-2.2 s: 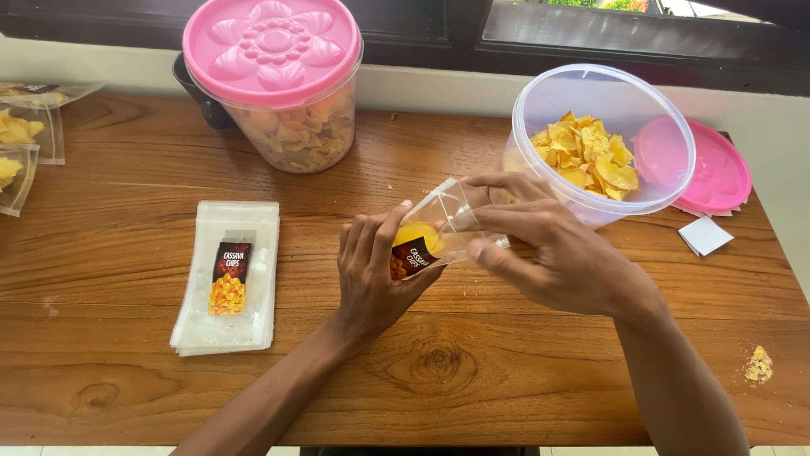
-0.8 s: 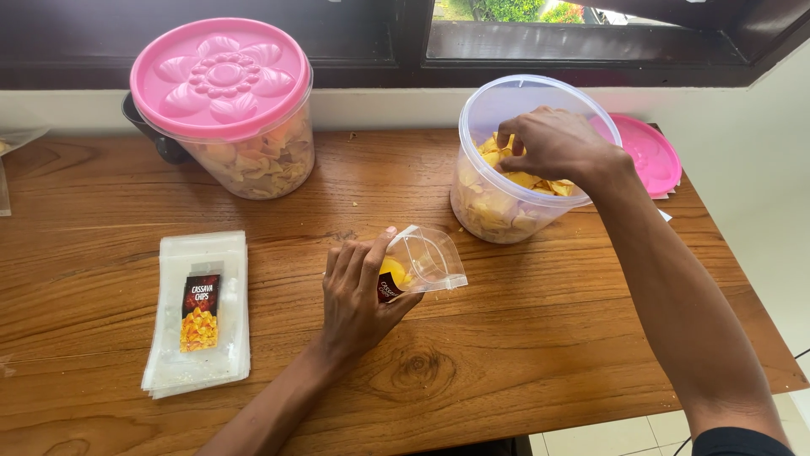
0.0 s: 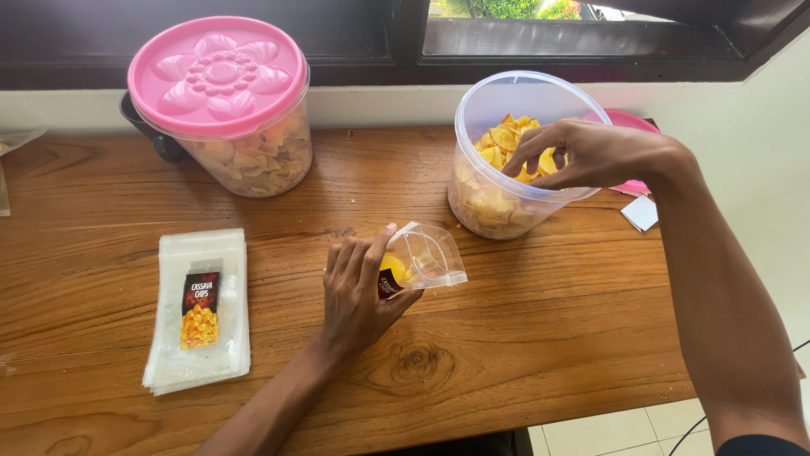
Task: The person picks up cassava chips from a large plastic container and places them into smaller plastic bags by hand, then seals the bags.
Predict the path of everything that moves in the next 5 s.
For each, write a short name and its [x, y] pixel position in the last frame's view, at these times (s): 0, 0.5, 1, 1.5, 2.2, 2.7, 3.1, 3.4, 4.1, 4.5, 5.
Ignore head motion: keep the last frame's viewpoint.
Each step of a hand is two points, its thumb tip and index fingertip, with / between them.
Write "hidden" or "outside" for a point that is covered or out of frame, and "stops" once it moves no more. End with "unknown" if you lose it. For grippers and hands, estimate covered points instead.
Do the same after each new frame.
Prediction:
clear labelled bag with cassava chips: [408, 267] [408, 270] [410, 269] [407, 268] [407, 267] [397, 259] [380, 257] [383, 263] [382, 264] [381, 264] [375, 264]
bunch of yellow cassava chips: hidden hidden hidden hidden [528, 159] [465, 199] [426, 219] [429, 227] [431, 236] [424, 241] [408, 241]
left hand: [427, 290]/[389, 233] [424, 279]/[392, 230] [425, 280]/[393, 230] [422, 278]/[391, 227] [422, 279]/[392, 227] [425, 276]/[377, 224] [415, 268]/[362, 218] [417, 271]/[376, 223] stops
right hand: [528, 188]/[508, 188] [496, 200]/[496, 191] [502, 211]/[501, 190] [509, 206]/[507, 192] [513, 173]/[506, 164] [477, 199]/[476, 174] [433, 212]/[430, 203] [437, 219]/[433, 212] [430, 240]/[432, 230] [421, 241]/[434, 239] [402, 242]/[408, 232]

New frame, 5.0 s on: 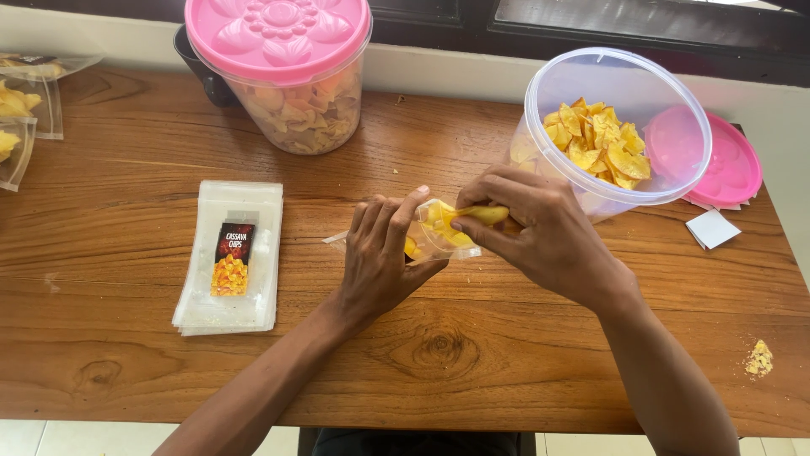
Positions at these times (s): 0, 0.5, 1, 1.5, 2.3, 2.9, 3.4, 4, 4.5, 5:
clear labelled bag with cassava chips: [418, 241] [411, 242] [412, 248] [414, 258] [419, 284] [419, 278] [419, 279] [411, 273] [414, 262] [417, 259]
bunch of yellow cassava chips: [461, 222] [466, 216] [457, 227] [453, 230] [442, 271] [434, 264] [437, 265] [424, 261] [422, 250] [424, 243]
left hand: [457, 251]/[423, 193] [446, 238]/[431, 194] [450, 236]/[441, 204] [445, 231]/[436, 216] [443, 223]/[455, 239] [425, 206]/[445, 214] [432, 215]/[447, 222] [409, 199]/[433, 207] [399, 190]/[429, 194] [399, 189]/[425, 185]
right hand: [454, 222]/[463, 212] [460, 214]/[466, 205] [452, 224]/[456, 221] [450, 228]/[452, 224] [458, 268]/[435, 254] [454, 250]/[461, 244] [451, 250]/[454, 242] [458, 224]/[444, 243] [440, 252]/[431, 228] [444, 239]/[438, 222]

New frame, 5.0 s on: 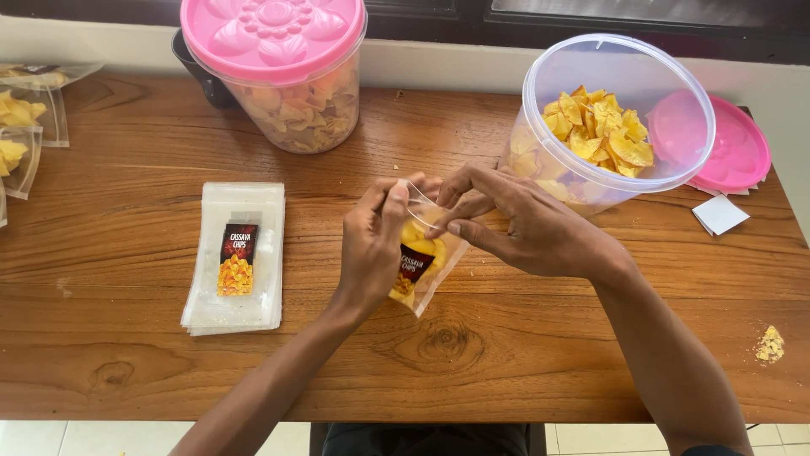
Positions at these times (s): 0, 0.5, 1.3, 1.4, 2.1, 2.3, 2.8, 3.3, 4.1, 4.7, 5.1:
clear labelled bag with cassava chips: [418, 253] [424, 221] [443, 226] [440, 223] [426, 214] [425, 219] [437, 226] [448, 233] stops
single round cassava chip: hidden hidden [650, 96] [651, 80] [463, 186] [459, 195] hidden hidden hidden hidden hidden
few large yellow cassava chips: hidden hidden hidden hidden hidden hidden hidden hidden [627, 146] [614, 138] [618, 130]
left hand: [398, 184]/[424, 179] [444, 248]/[411, 182] [458, 249]/[434, 192] [462, 241]/[432, 187] [455, 233]/[416, 176] [454, 237]/[422, 181] [467, 243]/[433, 186] [469, 255]/[438, 191] [465, 249]/[442, 182] [462, 247]/[432, 176] [463, 247]/[433, 177]
right hand: [444, 232]/[438, 216] [483, 197]/[475, 184] [663, 86]/[662, 89] [677, 78]/[676, 84] [483, 189]/[481, 181] [471, 199]/[476, 183] [501, 189]/[454, 196] [634, 107]/[617, 102] [629, 142]/[625, 121] [606, 136]/[600, 115] [616, 125]/[624, 106]

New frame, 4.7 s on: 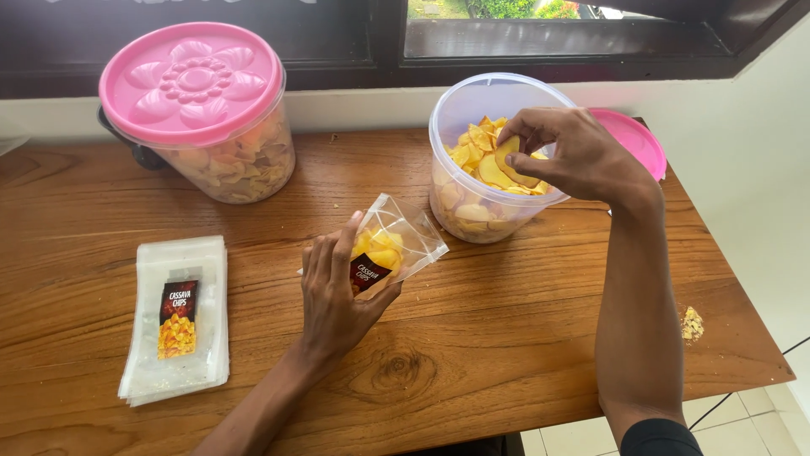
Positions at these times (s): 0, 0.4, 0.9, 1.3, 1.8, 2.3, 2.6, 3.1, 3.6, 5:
clear labelled bag with cassava chips: [376, 260] [377, 259] [370, 255] [375, 258] [371, 256] [369, 256] [369, 257] [375, 259] [372, 263] [356, 264]
few large yellow cassava chips: [515, 161] [515, 154] [413, 204] [408, 224] [401, 224] [394, 226] [391, 237] [394, 244] [384, 256] hidden
left hand: [399, 275]/[356, 214] [400, 275]/[357, 214] [400, 270]/[344, 216] [403, 275]/[357, 223] [401, 276]/[348, 219] [401, 274]/[343, 215] [402, 276]/[342, 216] [406, 280]/[356, 218] [405, 279]/[355, 218] [403, 270]/[327, 217]
right hand: [507, 160]/[501, 142] [512, 150]/[517, 133] [417, 201]/[416, 182] [407, 218]/[393, 201] [406, 211]/[413, 200] [411, 218]/[417, 206] [403, 226]/[409, 220] [403, 223]/[402, 220] [392, 234]/[392, 223] [381, 256]/[365, 226]

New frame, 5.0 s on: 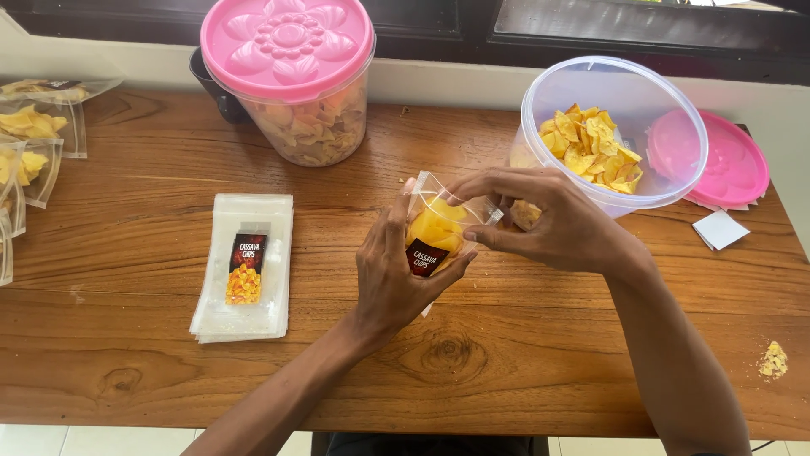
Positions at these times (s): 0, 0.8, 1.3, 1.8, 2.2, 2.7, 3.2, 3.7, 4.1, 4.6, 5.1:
clear labelled bag with cassava chips: [433, 241] [445, 260] [457, 268] [454, 292] [458, 299] [457, 281] [467, 285] stops
left hand: [476, 254]/[409, 189] [444, 224]/[439, 212] [438, 213]/[450, 218] [439, 228]/[456, 241] [446, 230]/[460, 248] [457, 235]/[454, 230] [466, 250]/[467, 245] [464, 247]/[470, 247] [460, 241]/[464, 259] [445, 235]/[454, 246] [445, 230]/[440, 267]
right hand: [464, 236]/[451, 203] [468, 229]/[459, 182] [483, 235]/[478, 225] [476, 273]/[469, 247] [471, 284]/[465, 269] [483, 248]/[481, 240] [486, 235]/[484, 239] [478, 244]/[477, 248] [477, 246]/[470, 249] [492, 236]/[496, 252] [492, 227]/[487, 250]

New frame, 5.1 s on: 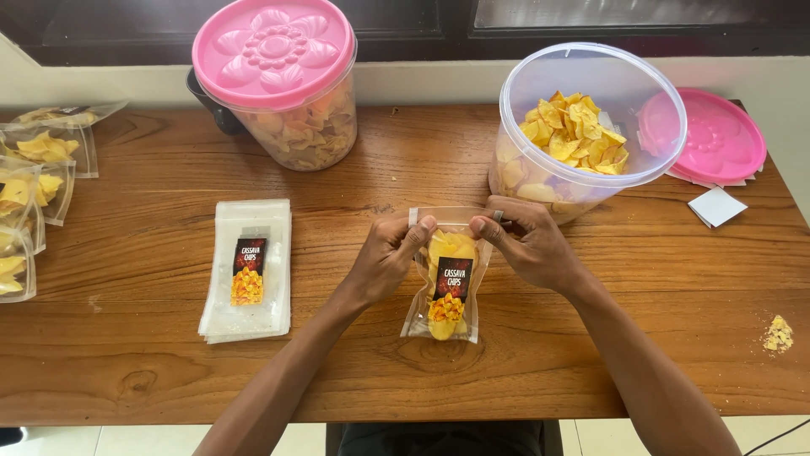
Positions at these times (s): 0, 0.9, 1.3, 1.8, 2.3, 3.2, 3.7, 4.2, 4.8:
clear labelled bag with cassava chips: [449, 274] [291, 288] [113, 247] [23, 130] [40, 146] stops
empty clear labelled bag: [248, 269] [248, 269] [248, 269] [248, 269] [248, 269] [248, 269] [248, 269] [252, 261] [432, 198]
left hand: [430, 222]/[429, 258] [179, 307]/[189, 289] [65, 332]/[97, 321] [195, 356]/[182, 319] [222, 340]/[211, 317] [237, 335]/[223, 310] [238, 336]/[224, 311] [226, 309]/[212, 296] [471, 211]/[452, 186]
right hand: [474, 216]/[472, 238] [336, 257]/[341, 250] [142, 249]/[150, 237] [59, 130]/[59, 127] [106, 146]/[100, 144] [244, 227]/[248, 208] [243, 233]/[238, 213] [266, 225]/[275, 221] [471, 221]/[474, 213]

